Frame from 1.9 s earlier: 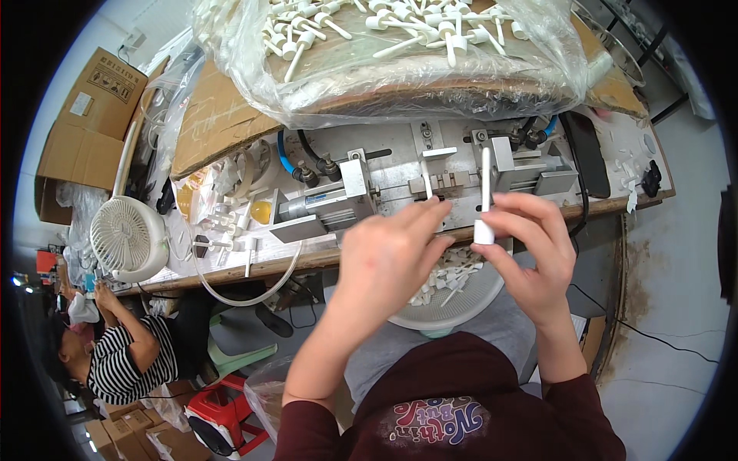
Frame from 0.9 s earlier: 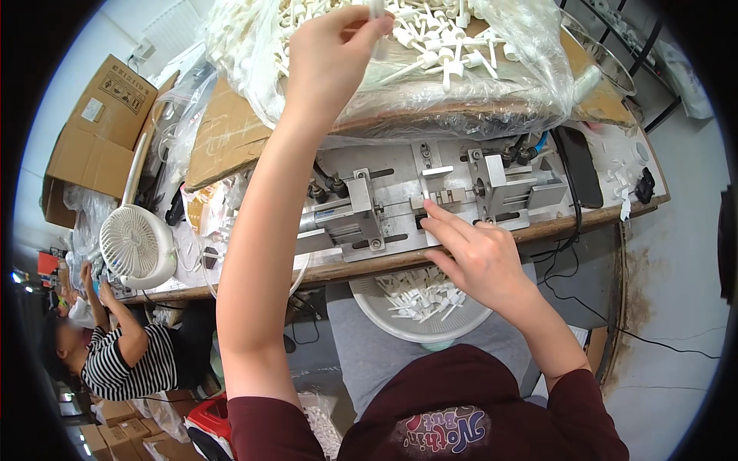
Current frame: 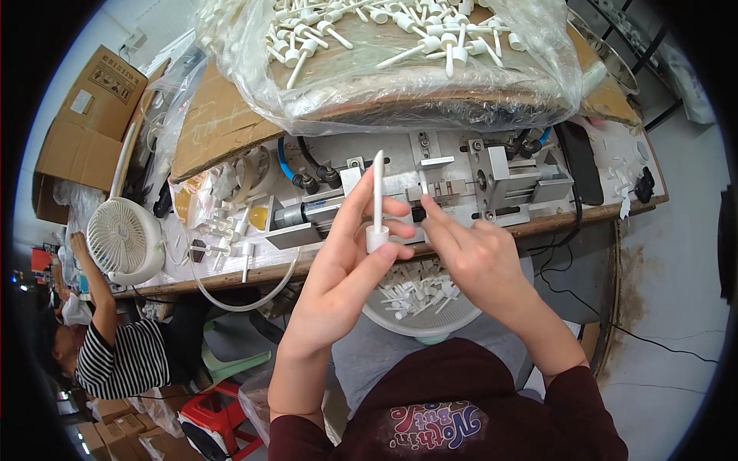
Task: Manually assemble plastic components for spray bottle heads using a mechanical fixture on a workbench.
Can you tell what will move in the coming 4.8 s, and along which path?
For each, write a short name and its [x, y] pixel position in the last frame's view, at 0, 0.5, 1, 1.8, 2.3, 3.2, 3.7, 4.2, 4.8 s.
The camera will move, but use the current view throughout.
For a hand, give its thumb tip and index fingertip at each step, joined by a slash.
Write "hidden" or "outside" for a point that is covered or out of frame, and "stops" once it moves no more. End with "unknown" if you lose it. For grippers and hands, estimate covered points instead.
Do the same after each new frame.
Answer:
white plastic stem with cap: [423, 186] [426, 212] hidden hidden hidden hidden hidden hidden hidden
white plastic stem with cap: [378, 210] [396, 217] [423, 190] [426, 209] hidden hidden hidden hidden hidden
white plastic stem with cap: hidden hidden hidden [473, 114] [440, 233] [426, 213] hidden hidden hidden
white plastic stem with cap: hidden hidden hidden [529, 46] [510, 174] [461, 235] [423, 194] [425, 207] hidden
white plastic stem with cap: hidden hidden hidden [552, 70] [531, 192] [515, 251] [511, 252] [502, 258] [422, 194]
white plastic stem with cap: hidden hidden hidden hidden hidden hidden [548, 255] [527, 301] [522, 287]
left hand: [389, 232]/[374, 173] [399, 260]/[395, 222] [426, 247]/[430, 225] [438, 238]/[425, 197] [440, 282]/[451, 250] [460, 282]/[462, 250] [431, 246]/[436, 224] [451, 264]/[447, 233] [434, 246]/[434, 224]
right hand: [443, 250]/[440, 235] [447, 223]/[446, 210] [449, 45]/[420, 37] [491, 82]/[476, 75] [482, 198]/[468, 197] [470, 271]/[464, 255] [493, 249]/[487, 227] [483, 259]/[496, 251] [477, 263]/[480, 280]

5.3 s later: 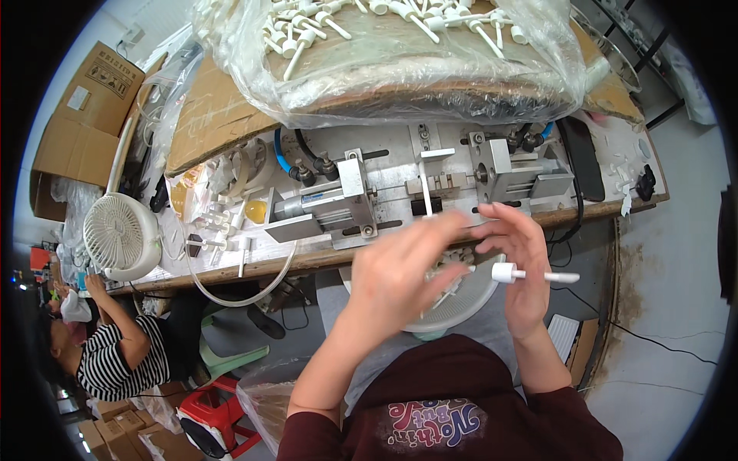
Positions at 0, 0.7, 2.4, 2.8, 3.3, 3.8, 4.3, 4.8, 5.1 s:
white plastic stem with cap: [530, 274] [433, 248] [423, 175] [424, 174] hidden hidden hidden hidden hidden
white plastic stem with cap: hidden hidden hidden [444, 9] [448, 105] [436, 267] [423, 183] stops
white plastic stem with cap: hidden hidden hidden [461, 19] [451, 184] [457, 235] [514, 242] [514, 225] [491, 216]
left hand: [454, 266]/[460, 224] [444, 299]/[441, 270] [429, 235]/[431, 214] [431, 235]/[432, 214] [441, 246]/[439, 200] [440, 279]/[436, 243] [424, 240]/[428, 217] [429, 237]/[433, 213] [429, 237]/[432, 216]
right hand: [543, 250]/[486, 210] [401, 20]/outside [456, 44]/[430, 31] [473, 14]/[455, 2] [459, 232]/[436, 204] [455, 274]/[443, 256] [475, 301]/[501, 214] [484, 272]/[510, 231] [475, 259]/[491, 230]

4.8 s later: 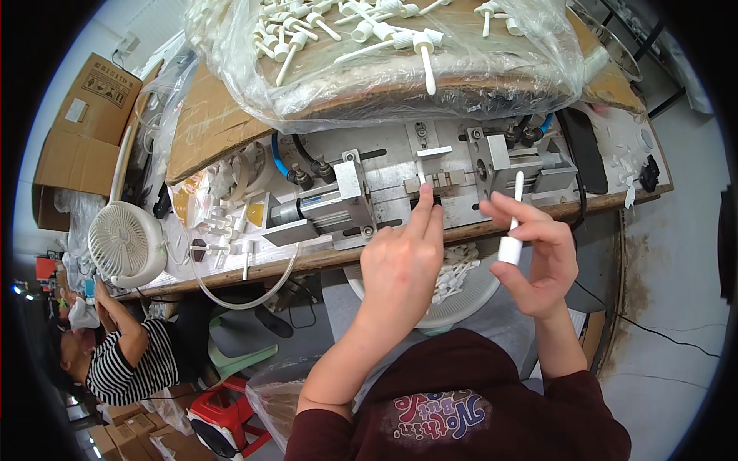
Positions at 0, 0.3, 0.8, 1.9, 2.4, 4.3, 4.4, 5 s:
white plastic stem with cap: [422, 176] [421, 177] [434, 235] hidden hidden hidden hidden hidden
white plastic stem with cap: [513, 224] [490, 214] [445, 201] [423, 256] hidden hidden hidden hidden
white plastic stem with cap: hidden hidden hidden hidden hidden [522, 141] [516, 137] [420, 177]
white plastic stem with cap: hidden hidden hidden hidden hidden [540, 243] [540, 240] [370, 158]
left hand: [429, 236]/[433, 212] [429, 236]/[432, 215] [431, 277]/[436, 255] [362, 277]/[385, 255] [429, 49]/[380, 17] [482, 208]/[513, 168] [460, 214]/[502, 162] [323, 176]/[357, 129]
right hand: [484, 271]/[509, 230] [476, 258]/[491, 229] [457, 240]/[453, 217] [428, 300]/[425, 279] [445, 317]/[443, 295] [456, 247]/[442, 198] [453, 254]/[440, 208] [444, 240]/[436, 220]

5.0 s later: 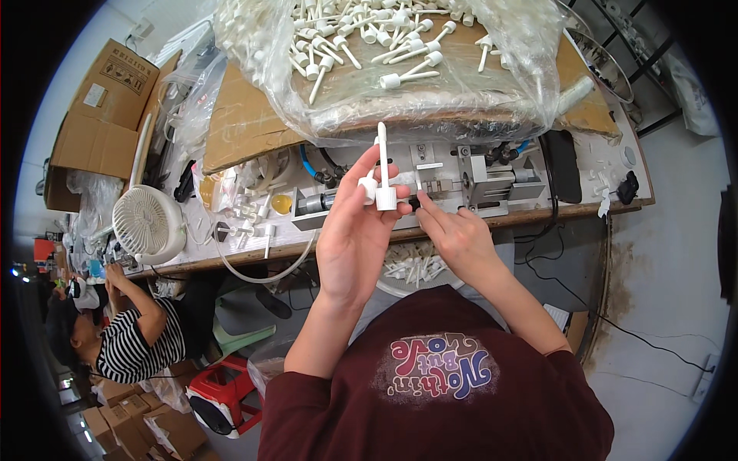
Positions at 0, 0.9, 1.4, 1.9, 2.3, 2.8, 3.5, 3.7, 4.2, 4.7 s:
white plastic stem with cap: [384, 173] [425, 197] [426, 210] [418, 184] hidden hidden hidden hidden hidden hidden
white plastic stem with cap: [370, 175] [403, 186] [389, 208] [410, 209] [414, 211] [419, 180] [421, 191] [432, 246] hidden hidden
white plastic stem with cap: [405, 78] [405, 78] [405, 78] [405, 78] [405, 78] [388, 56] [413, 87] [425, 197] [414, 210] [417, 181]
white plastic stem with cap: hidden hidden hidden hidden hidden hidden hidden hidden [452, 64] [407, 73]
white plastic stem with cap: hidden hidden hidden hidden hidden hidden [459, 105] [468, 196] [467, 70] [416, 71]
white plastic stem with cap: hidden hidden hidden hidden hidden hidden [453, 91] [460, 188] [434, 59] [411, 61]
left hand: [353, 185]/[374, 149] [416, 220]/[417, 189] [407, 238]/[406, 192] [421, 249]/[416, 217] [419, 242]/[420, 219] [426, 227]/[425, 214] [428, 232]/[429, 215] [410, 228]/[418, 200] [422, 242]/[417, 219] [424, 229]/[425, 213]
right hand: [433, 233]/[428, 217] [424, 245]/[433, 226] [435, 240]/[432, 223] [427, 234]/[427, 221] [435, 90]/[422, 62] [417, 67]/[408, 51] [447, 115]/[443, 120] [464, 219]/[455, 211] [442, 84]/[447, 88] [414, 83]/[414, 62]

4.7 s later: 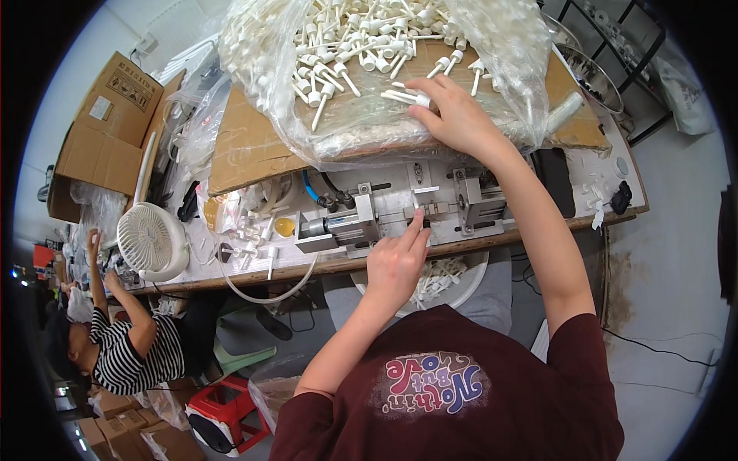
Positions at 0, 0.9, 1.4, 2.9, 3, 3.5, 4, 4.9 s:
white plastic stem with cap: [406, 99] [402, 98] [402, 99] [424, 229] [422, 225] [419, 205] hidden hidden
white plastic stem with cap: [415, 97] [422, 99] [415, 105] [431, 104] [426, 108] [446, 94] [435, 212] [417, 205]
white plastic stem with cap: [411, 88] [424, 90] hidden [418, 89] [412, 95] [427, 82] [439, 215] [469, 221]
left hand: [424, 250]/[425, 234] [425, 252]/[425, 235] [427, 246]/[415, 212] [426, 260]/[431, 239] [424, 259]/[428, 239] [422, 253]/[422, 235] [433, 246]/[434, 221] [424, 250]/[422, 235]
right hand: [413, 109]/[413, 88] [407, 109]/[418, 87] [388, 118]/[398, 92] [422, 107]/[418, 96] [415, 113]/[412, 101] [429, 99]/[432, 92] [444, 240]/[439, 225] [469, 239]/[463, 223]

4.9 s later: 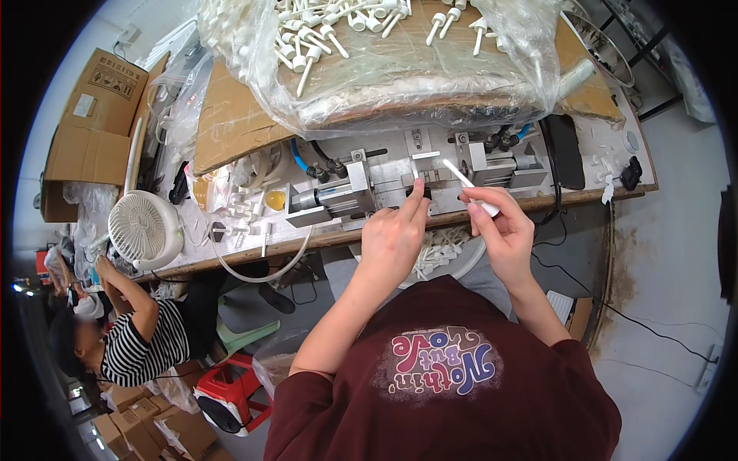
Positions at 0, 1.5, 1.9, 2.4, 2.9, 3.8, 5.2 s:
white plastic stem with cap: [472, 189] [478, 195] [424, 199] [416, 172] hidden hidden hidden
bunch of white plastic stems: hidden hidden hidden hidden [370, 10] [379, 47] [421, 55]
left hand: [424, 220]/[421, 203] [426, 222]/[425, 201] [374, 167]/[366, 151] [376, 178]/[374, 168] [354, 242]/[349, 220] [396, 174]/[369, 129] [423, 229]/[424, 209]
right hand: [472, 208]/[465, 191] [455, 229]/[470, 201] [426, 229]/[430, 213] [422, 217]/[424, 209] [389, 4]/outside [424, 67]/[389, 31] [421, 61]/[436, 42]

